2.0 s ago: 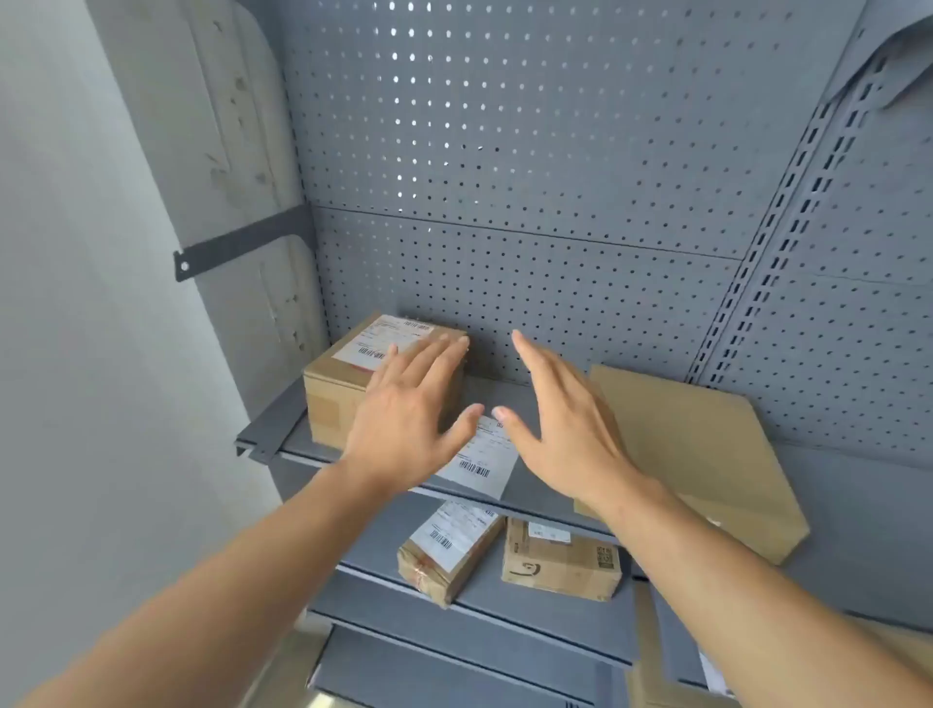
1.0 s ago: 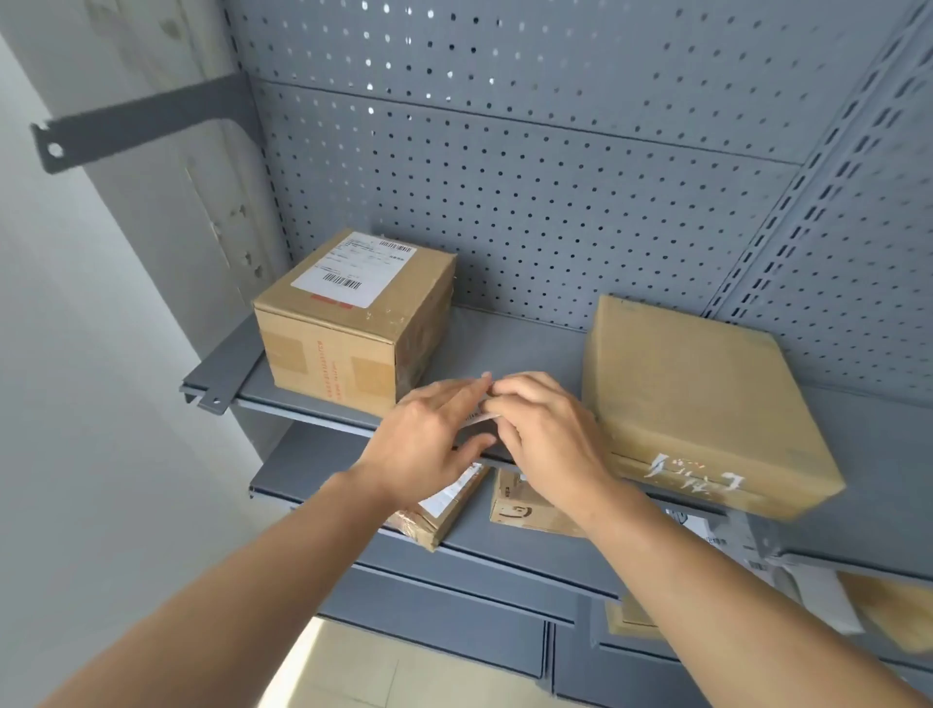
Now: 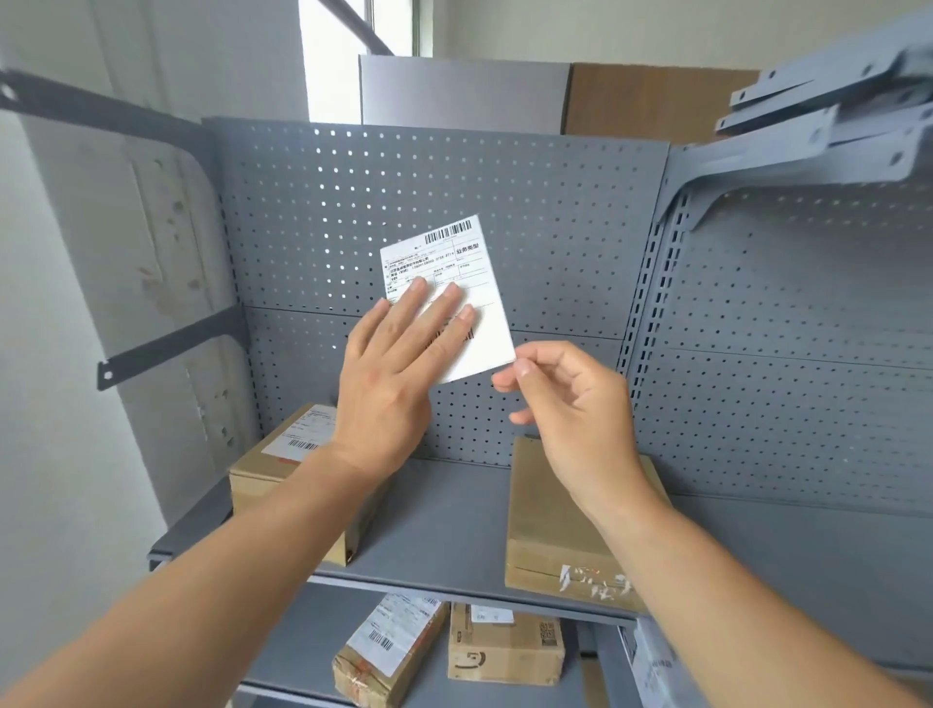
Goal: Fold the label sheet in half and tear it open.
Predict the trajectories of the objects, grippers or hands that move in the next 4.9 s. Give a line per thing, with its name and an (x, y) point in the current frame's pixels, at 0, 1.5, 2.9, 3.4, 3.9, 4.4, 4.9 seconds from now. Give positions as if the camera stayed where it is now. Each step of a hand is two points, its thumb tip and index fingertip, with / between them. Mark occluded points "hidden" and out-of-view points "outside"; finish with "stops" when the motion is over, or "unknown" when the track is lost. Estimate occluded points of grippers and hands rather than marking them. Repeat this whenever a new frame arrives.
white printed shipping label: (449, 298) (432, 312) (491, 362) (503, 359) (495, 349) (519, 374) (489, 395)
translucent white label backing sheet: hidden hidden hidden hidden hidden (498, 391) (521, 401)
left hand: (402, 343)/(458, 305) (387, 362)/(446, 321) (485, 378)/(476, 338) (503, 377)/(497, 375) (490, 386)/(494, 391) (463, 391)/(463, 389) (431, 397)/(430, 398)
right hand: (524, 367)/(509, 365) (508, 378)/(499, 381) (511, 374)/(502, 376) (513, 380)/(507, 383) (515, 397)/(511, 400) (544, 413)/(547, 416) (574, 427)/(576, 430)

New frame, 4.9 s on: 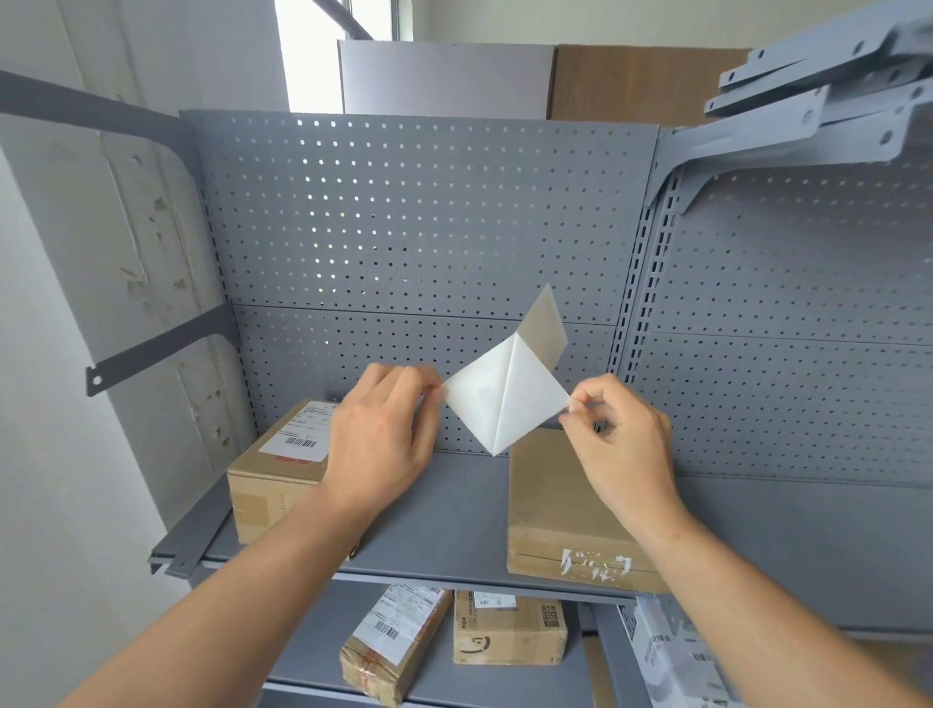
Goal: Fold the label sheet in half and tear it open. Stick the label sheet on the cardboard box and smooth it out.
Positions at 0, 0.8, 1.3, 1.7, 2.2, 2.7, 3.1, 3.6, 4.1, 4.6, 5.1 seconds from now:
white printed shipping label: (488, 387) (474, 415) (488, 408) (464, 416) (532, 428) (604, 428) (616, 415) (589, 415) (597, 419) (602, 402) (619, 406)
translucent white label backing sheet: (531, 397) (566, 417) (603, 408) (629, 426) (704, 468) (788, 522) stops
left hand: (430, 390)/(428, 391) (408, 398)/(407, 397) (408, 397)/(406, 397) (389, 399)/(387, 401) (456, 411)/(453, 411) (534, 412)/(530, 412) (558, 408)/(550, 410) (547, 400)/(538, 403) (536, 420)/(524, 418) (561, 408)/(542, 357) (578, 406)/(569, 387)
right hand: (573, 415)/(575, 418) (622, 434)/(626, 433) (666, 430)/(673, 431) (692, 440)/(699, 442) (731, 467)/(739, 472) (757, 467)/(760, 451) (732, 432)/(737, 402) (617, 407)/(606, 357) (622, 413)/(614, 422) (635, 406)/(635, 386) (650, 413)/(680, 374)

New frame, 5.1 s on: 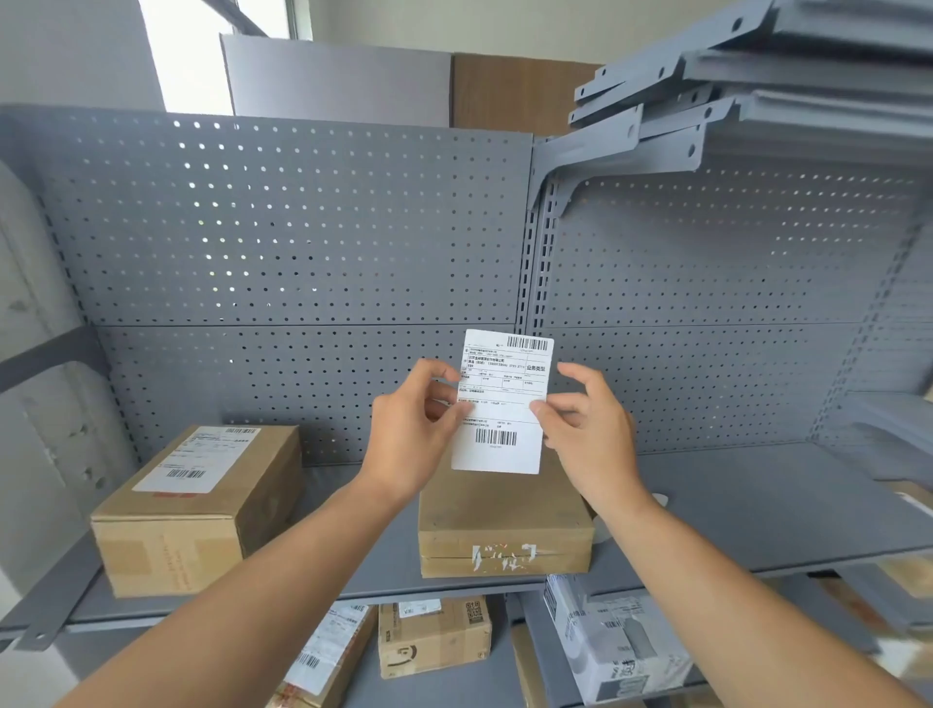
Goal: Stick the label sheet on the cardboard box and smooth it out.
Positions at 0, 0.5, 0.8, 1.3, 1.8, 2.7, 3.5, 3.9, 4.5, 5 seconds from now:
white printed shipping label: (503, 401) (490, 398) (499, 398) (485, 417) (482, 434) (481, 455) (479, 457) (477, 466) stops
left hand: (466, 405)/(454, 387) (456, 411)/(459, 396) (465, 417)/(474, 397) (456, 439)/(461, 423) (453, 463)/(462, 432) (453, 481)/(461, 452) (454, 483)/(459, 455) (452, 484)/(455, 463) (479, 478)/(445, 447) (475, 480)/(447, 446)
right hand: (532, 405)/(555, 366) (530, 411)/(528, 415) (538, 413)/(539, 406) (516, 434)/(511, 421) (511, 456)/(509, 440) (506, 473)/(503, 458) (508, 474)/(506, 457) (505, 477)/(505, 460) (485, 473)/(520, 450) (485, 476)/(519, 450)

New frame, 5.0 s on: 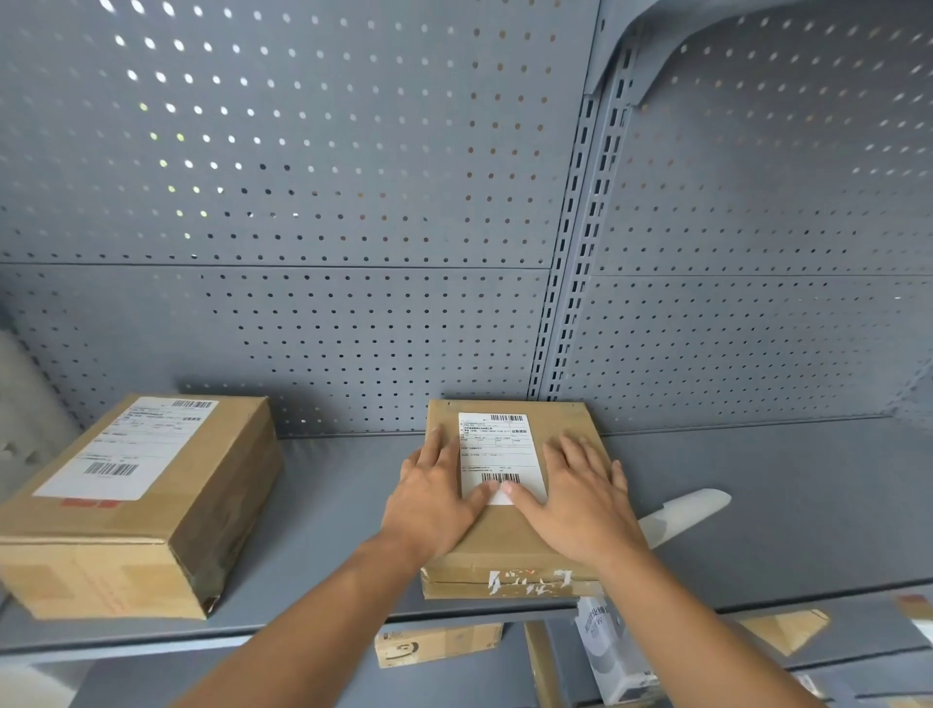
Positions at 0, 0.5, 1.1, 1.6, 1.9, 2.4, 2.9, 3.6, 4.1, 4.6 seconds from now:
left hand: (494, 478)/(457, 428) (477, 461)/(453, 431) (456, 459)/(456, 437) (447, 467)/(457, 435) (474, 431)/(452, 420) (471, 434)/(456, 416) (482, 435)/(454, 416) (489, 418)/(449, 401) (489, 418)/(450, 400) (466, 419)/(451, 408)
right hand: (508, 475)/(550, 435) (533, 460)/(550, 435) (542, 451)/(540, 421) (544, 451)/(538, 425) (512, 434)/(541, 422) (524, 436)/(533, 415) (516, 434)/(534, 416) (493, 416)/(537, 400) (496, 418)/(533, 404) (524, 417)/(532, 409)

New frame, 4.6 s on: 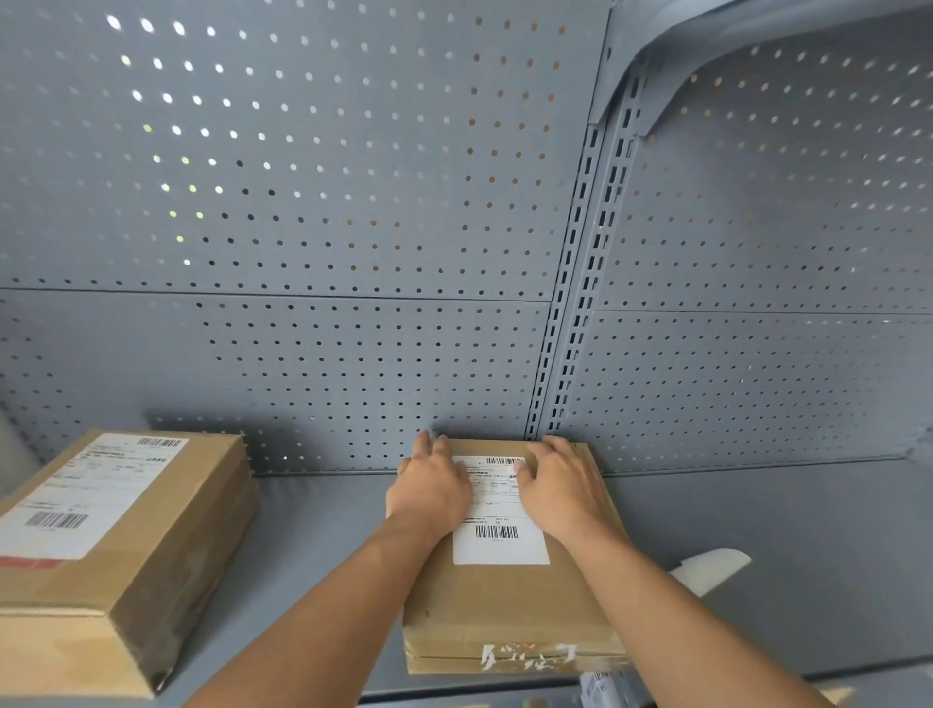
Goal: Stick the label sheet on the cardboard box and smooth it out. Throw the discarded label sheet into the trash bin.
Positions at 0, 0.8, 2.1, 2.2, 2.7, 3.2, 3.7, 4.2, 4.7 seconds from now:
translucent white label backing sheet: (707, 572) (707, 572) (707, 572) (707, 572) (752, 574) (783, 576) (918, 614) outside outside
left hand: (459, 461)/(443, 447) (455, 449)/(451, 435) (555, 451)/(550, 411) (606, 461)/(604, 413) (815, 559)/(801, 499) (741, 611)/(735, 558) (868, 623)/(879, 554) outside outside
right hand: (522, 460)/(531, 450) (535, 450)/(531, 449) (601, 447)/(595, 427) (632, 464)/(633, 434) (842, 591)/(863, 538) (904, 626)/(915, 574) outside outside outside

